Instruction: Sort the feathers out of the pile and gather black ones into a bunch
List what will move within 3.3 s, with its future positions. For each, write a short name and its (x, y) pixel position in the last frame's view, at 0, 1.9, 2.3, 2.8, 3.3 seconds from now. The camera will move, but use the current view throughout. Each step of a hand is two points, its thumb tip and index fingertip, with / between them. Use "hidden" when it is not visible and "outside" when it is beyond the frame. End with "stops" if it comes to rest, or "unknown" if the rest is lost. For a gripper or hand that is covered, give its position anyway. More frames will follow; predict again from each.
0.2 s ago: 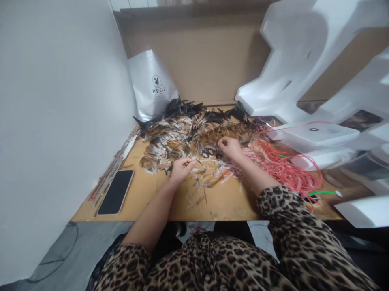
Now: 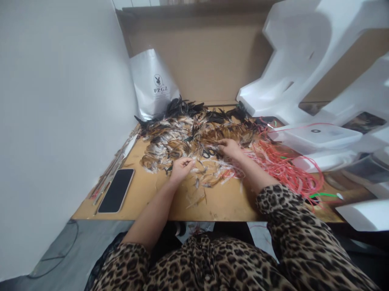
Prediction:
small bunch of brown feathers: (214, 138) (187, 148) (187, 149) (188, 148) (177, 151)
left hand: (195, 162)/(195, 164) (132, 182)/(110, 173) (131, 184)/(110, 172) (130, 184)/(108, 173) (177, 166)/(174, 153)
right hand: (220, 147)/(217, 144) (184, 154)/(189, 145) (187, 154)/(189, 144) (187, 153)/(190, 143) (183, 153)/(185, 144)

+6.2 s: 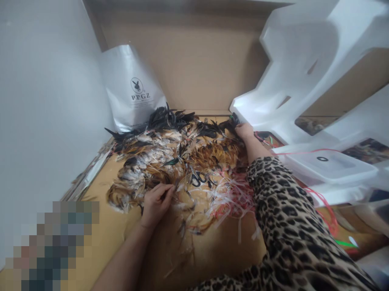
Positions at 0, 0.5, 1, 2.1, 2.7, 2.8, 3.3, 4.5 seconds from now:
bunch of black feathers: (235, 123) (223, 117) (210, 112) (218, 146) (172, 185) (165, 189) (132, 198) (194, 231)
red plastic string: hidden hidden hidden (193, 159) (178, 222) (185, 252) (191, 193) hidden
left hand: (172, 191)/(175, 189) (173, 192)/(176, 190) (174, 192)/(177, 190) (154, 186)/(162, 183) (168, 207)/(175, 203) (174, 214)/(177, 213) (152, 216)/(155, 216) (194, 244)/(202, 247)

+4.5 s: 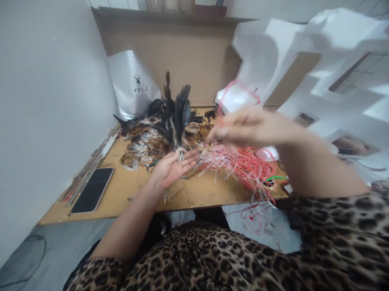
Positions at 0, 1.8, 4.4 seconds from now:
bunch of black feathers: (176, 120) (188, 82) (172, 132)
red plastic string: (222, 109) (204, 183) (275, 87)
left hand: (181, 152)/(184, 153) (187, 123)/(190, 128) (173, 151)/(175, 157)

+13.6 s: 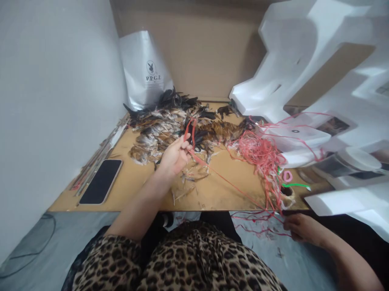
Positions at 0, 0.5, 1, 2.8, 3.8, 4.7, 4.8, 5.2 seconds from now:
red plastic string: (210, 168) (212, 166) (213, 180) (209, 173) (214, 186) (211, 182) stops
thin wooden stick: hidden hidden hidden (92, 143) (188, 185) (175, 173) (175, 174) (177, 178)
left hand: (186, 137)/(189, 136) (179, 138)/(179, 134) (204, 152)/(204, 149) (97, 158)/(94, 159) (200, 167)/(199, 168) (183, 146)/(184, 147) (183, 146)/(183, 147) (188, 150)/(189, 148)

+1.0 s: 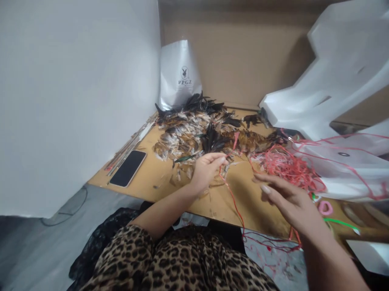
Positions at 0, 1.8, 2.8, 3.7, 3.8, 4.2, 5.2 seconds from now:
bunch of black feathers: (212, 139) (212, 139) (212, 139) (213, 141) (214, 138) (220, 134) (223, 135)
red plastic string: (230, 190) (225, 181) (229, 196) (225, 191) stops
thin wooden stick: hidden (127, 134) (202, 189) (191, 174) (191, 175) (191, 180) (200, 198)
left hand: (224, 159)/(224, 157) (128, 147)/(126, 148) (217, 174)/(216, 174) (203, 150)/(203, 150) (203, 150)/(203, 150) (207, 154)/(208, 152) (212, 163)/(216, 159)
right hand: (263, 189)/(255, 177) (230, 154)/(225, 152) (223, 157)/(218, 158) (207, 154)/(211, 160) (210, 153)/(215, 159) (216, 148)/(221, 154) (219, 147)/(220, 151)

